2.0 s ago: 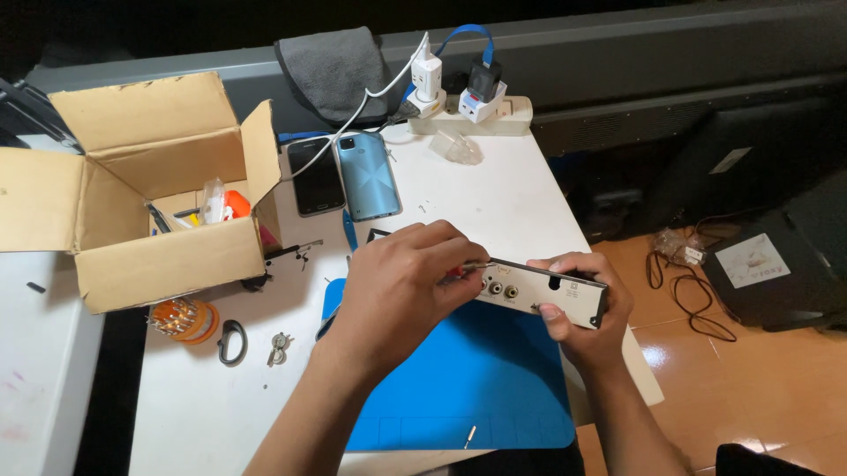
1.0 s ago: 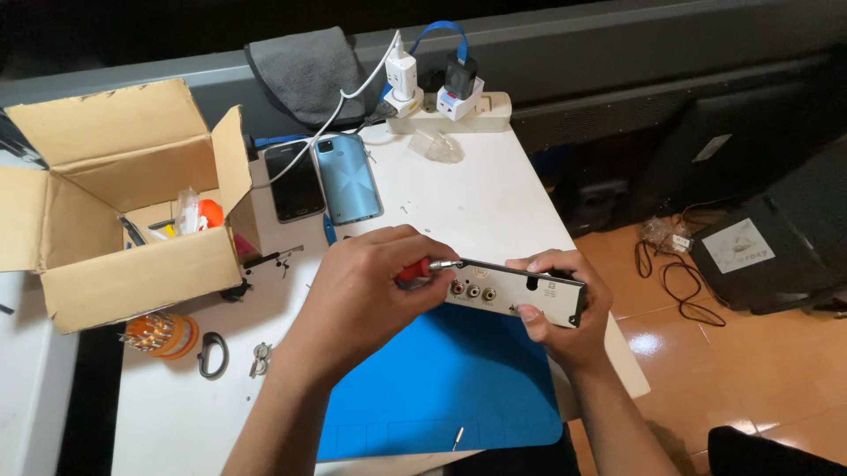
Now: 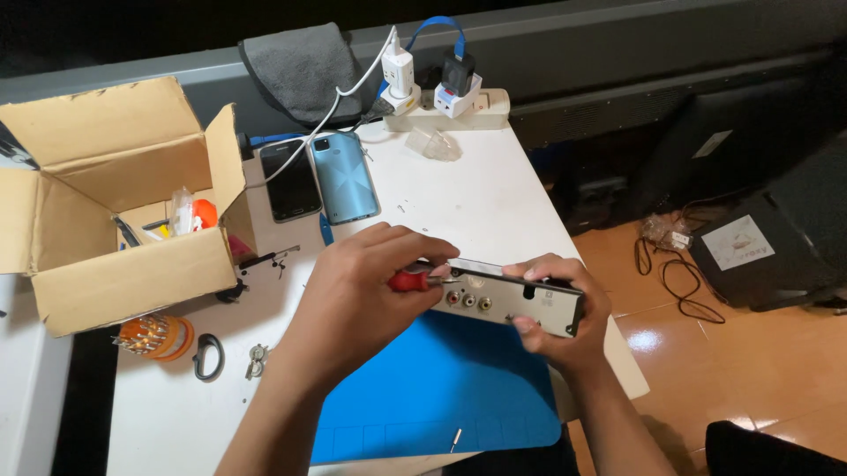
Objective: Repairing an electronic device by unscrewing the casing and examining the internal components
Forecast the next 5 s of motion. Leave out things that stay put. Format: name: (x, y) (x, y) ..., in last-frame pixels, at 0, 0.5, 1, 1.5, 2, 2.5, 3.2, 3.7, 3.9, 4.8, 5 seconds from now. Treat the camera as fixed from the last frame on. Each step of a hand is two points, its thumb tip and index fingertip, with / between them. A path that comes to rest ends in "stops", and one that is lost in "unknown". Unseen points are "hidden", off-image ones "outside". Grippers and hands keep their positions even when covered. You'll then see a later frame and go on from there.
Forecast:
black set-top box with silver rear panel: (470, 288) (430, 336) (440, 338) (456, 311) (457, 304) (467, 313) (471, 311) (471, 308) stops
red-handled screwdriver: (410, 280) (347, 246) (360, 222) (394, 205) (314, 197) (421, 303) (433, 310) (424, 296) stops
left hand: (435, 284)/(454, 256) (370, 248)/(364, 249) (367, 226)/(367, 216) (390, 210)/(386, 210) (364, 197)/(364, 189) (442, 310)/(462, 304) (451, 319)/(471, 305) (453, 307)/(461, 294) (454, 301)/(462, 292) (446, 297)/(465, 289) (449, 298)/(464, 285)
right hand: (516, 319)/(530, 278) (470, 419)/(484, 386) (482, 414)/(508, 372) (502, 370)/(523, 306) (507, 358)/(528, 296) (501, 364)/(524, 302) (501, 361)/(524, 298) (502, 357)/(523, 293) stops

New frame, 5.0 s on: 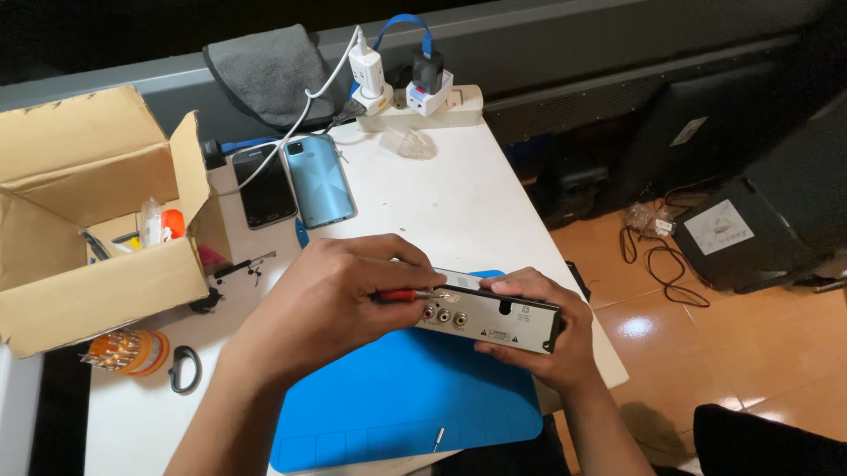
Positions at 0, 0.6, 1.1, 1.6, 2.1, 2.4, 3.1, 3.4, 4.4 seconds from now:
black set-top box with silver rear panel: (446, 303) (438, 293) (442, 288) (443, 289) (441, 290) (442, 287) (442, 285) (441, 282) (443, 278)
red-handled screwdriver: (401, 295) (356, 240) (408, 243) (413, 246) (412, 244) (425, 259) (418, 245) (426, 252) (434, 238)
left hand: (421, 299)/(436, 285) (381, 263)/(379, 191) (431, 254)/(425, 204) (434, 259)/(432, 212) (422, 255)/(413, 215) (452, 270)/(438, 240) (432, 258)/(439, 223) (450, 257)/(451, 236) (469, 264)/(453, 209)
right hand: (481, 349)/(495, 284) (481, 341)/(501, 276) (484, 333)/(505, 269) (482, 334)/(502, 268) (482, 335)/(504, 271) (482, 334)/(503, 270) (484, 331)/(506, 268) (482, 329)/(505, 265) (486, 325)/(509, 265)

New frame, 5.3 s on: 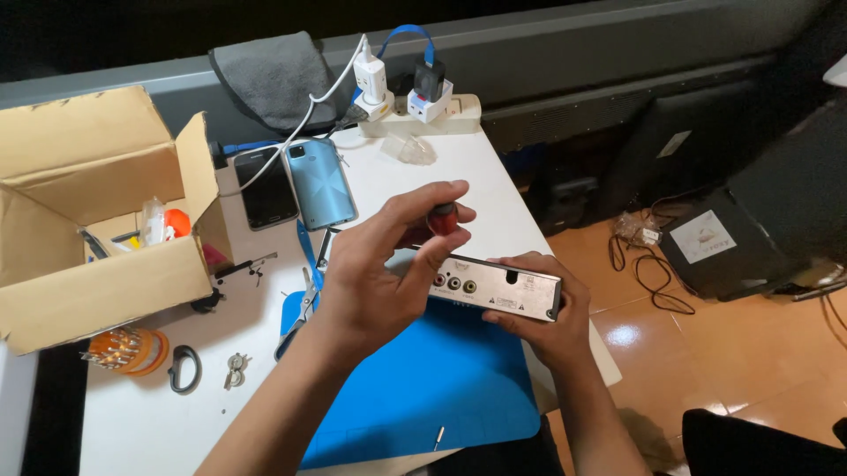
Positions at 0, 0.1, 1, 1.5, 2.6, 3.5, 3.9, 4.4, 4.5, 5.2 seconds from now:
black set-top box with silver rear panel: (445, 274) (441, 280) (422, 305) (402, 334) (385, 305) (386, 294) (389, 291) (388, 291) (391, 289) (396, 285)
red-handled screwdriver: (443, 221) (399, 204) (327, 306) (219, 296) (283, 328) (296, 304) (297, 314) (295, 317) (297, 316) (286, 300)
left hand: (460, 237)/(459, 188) (426, 227)/(404, 166) (345, 304)/(356, 290) (232, 292)/(201, 277) (292, 346)/(265, 331) (312, 317)/(267, 319) (334, 317)/(277, 305) (339, 311)/(280, 312) (334, 306)/(283, 309) (307, 302)/(280, 295)
right hand: (488, 320)/(509, 265) (488, 328)/(510, 269) (497, 354)/(476, 321) (439, 406)/(462, 357) (406, 372)/(424, 346) (400, 362)/(414, 340) (419, 361)/(410, 339) (414, 376)/(400, 342) stops

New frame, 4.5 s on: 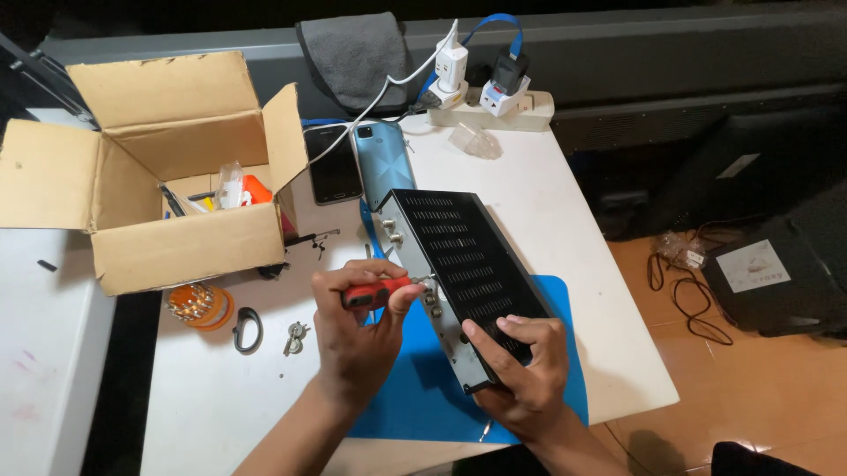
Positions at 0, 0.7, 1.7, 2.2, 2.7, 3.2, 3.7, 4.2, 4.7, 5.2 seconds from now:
black set-top box with silver rear panel: (462, 278) (465, 275) (470, 274) (476, 270) (475, 268) (476, 268) (479, 268) (478, 268) (482, 268) (475, 274)
red-handled screwdriver: (379, 292) (369, 275) (375, 270) (325, 251) (320, 286) (318, 257) (307, 251) (315, 269) (325, 284) (432, 275)
left hand: (414, 287)/(366, 284) (389, 280)/(362, 270) (413, 281)/(383, 272) (337, 258)/(323, 257) (295, 301)/(299, 310) (307, 268)/(311, 247) (307, 264)/(309, 264) (307, 282)/(305, 296) (338, 297)/(315, 313) (453, 274)/(451, 265)
right hand: (482, 361)/(470, 328) (479, 366)/(465, 326) (477, 363)/(446, 316) (479, 357)/(452, 309) (477, 357)/(454, 308) (478, 354)/(454, 306) (476, 351)/(455, 307) (484, 355)/(454, 306) (489, 339)/(488, 311) (489, 348)/(527, 322)

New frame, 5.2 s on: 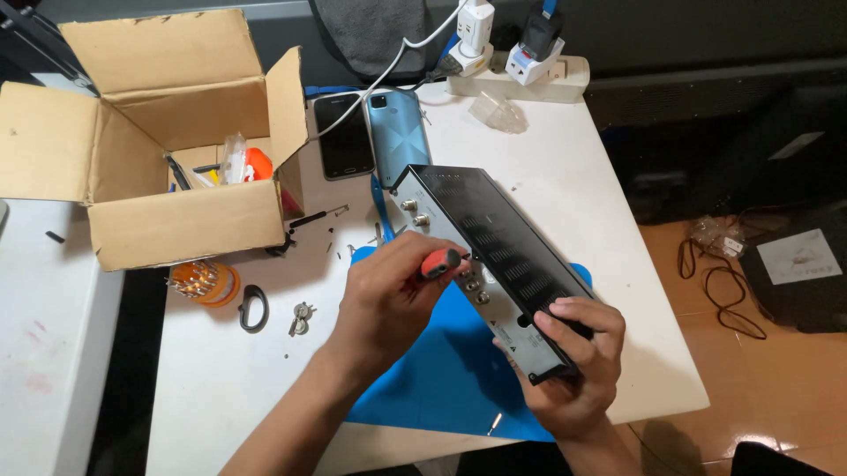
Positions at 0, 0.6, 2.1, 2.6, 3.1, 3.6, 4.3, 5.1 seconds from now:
red-handled screwdriver: (438, 264) (447, 272) (440, 280) (391, 242) (400, 271) (394, 271) (412, 269) (402, 267)
left hand: (462, 264)/(460, 254) (443, 283)/(449, 265) (460, 280)/(460, 252) (403, 253)/(420, 228) (422, 283)/(401, 263) (415, 281)/(396, 264) (432, 301)/(398, 256) (408, 280)/(400, 233)
right hand: (499, 342)/(542, 318) (534, 356)/(524, 326) (535, 350)/(516, 328) (509, 338)/(529, 324) (539, 359)/(521, 326) (530, 354)/(520, 327) (541, 359)/(517, 327) (536, 359)/(523, 321)

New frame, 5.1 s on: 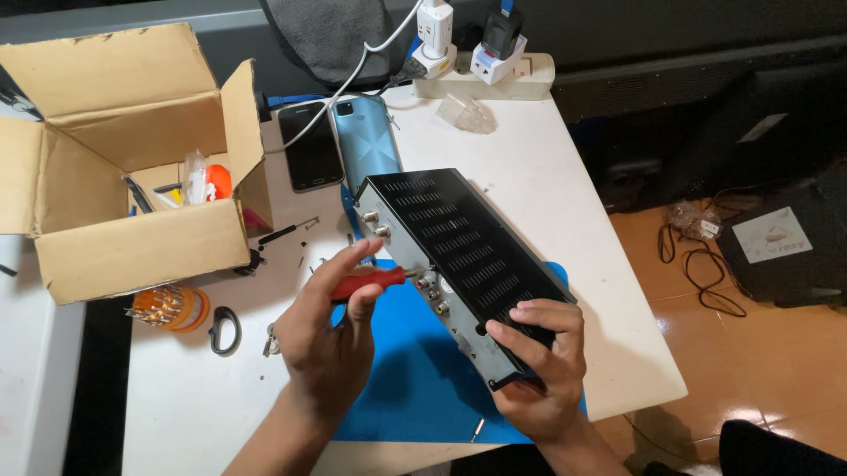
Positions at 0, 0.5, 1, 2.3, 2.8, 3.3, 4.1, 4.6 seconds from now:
black set-top box with silver rear panel: (453, 267) (461, 264) (477, 263) (479, 261) stops
left hand: (371, 295)/(363, 247) (367, 275)/(365, 240) (382, 278)/(387, 276) (411, 296)/(404, 271) (396, 274)/(403, 279) (393, 271)/(387, 302) (404, 280)/(399, 280) (399, 274)/(387, 304)
right hand: (513, 363)/(496, 326) (505, 350)/(481, 329) (500, 351)/(461, 331) (494, 347)/(456, 329) (494, 351)/(458, 326) (494, 346)/(455, 326) (470, 332)/(450, 326) (473, 332)/(449, 325)

